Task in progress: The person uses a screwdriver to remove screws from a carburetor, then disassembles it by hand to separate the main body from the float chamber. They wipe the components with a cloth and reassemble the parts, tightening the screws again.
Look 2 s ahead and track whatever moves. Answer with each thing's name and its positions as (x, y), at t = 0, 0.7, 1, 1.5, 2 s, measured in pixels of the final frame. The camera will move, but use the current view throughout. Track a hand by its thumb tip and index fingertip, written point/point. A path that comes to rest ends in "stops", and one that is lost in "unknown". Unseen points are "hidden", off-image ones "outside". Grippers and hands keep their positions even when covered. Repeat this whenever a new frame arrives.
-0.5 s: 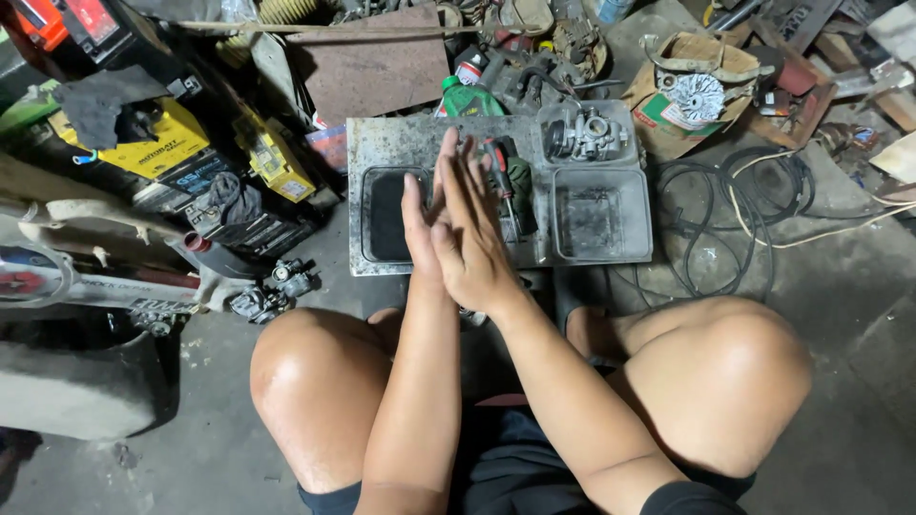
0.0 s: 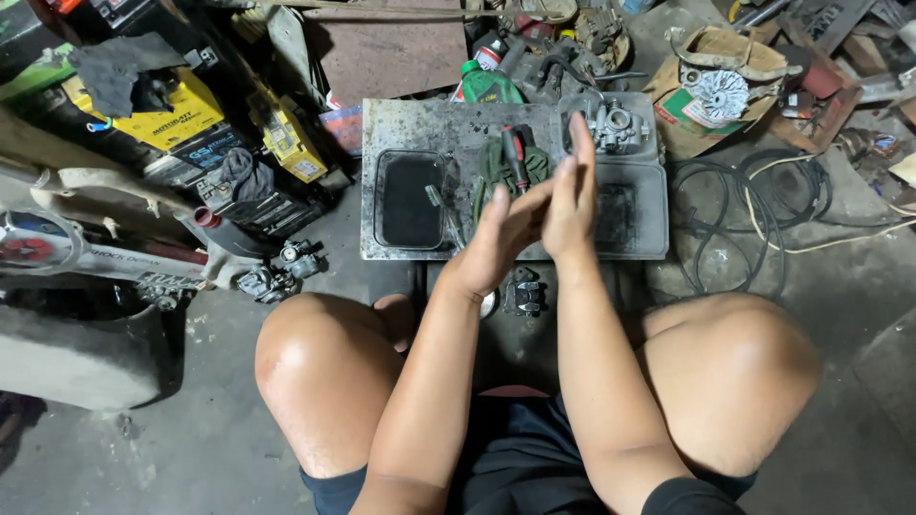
round silver metal pulley: (481, 299) (481, 299) (473, 291) (470, 283) (468, 272)
left hand: (494, 183)/(570, 174) (436, 157)/(446, 159) (444, 162)/(455, 161) (432, 161)/(444, 158) (435, 159)/(448, 158)
right hand: (579, 161)/(581, 117) (479, 282)/(479, 282) (438, 339)/(441, 334) (462, 330)/(460, 284) (467, 325)/(456, 266)

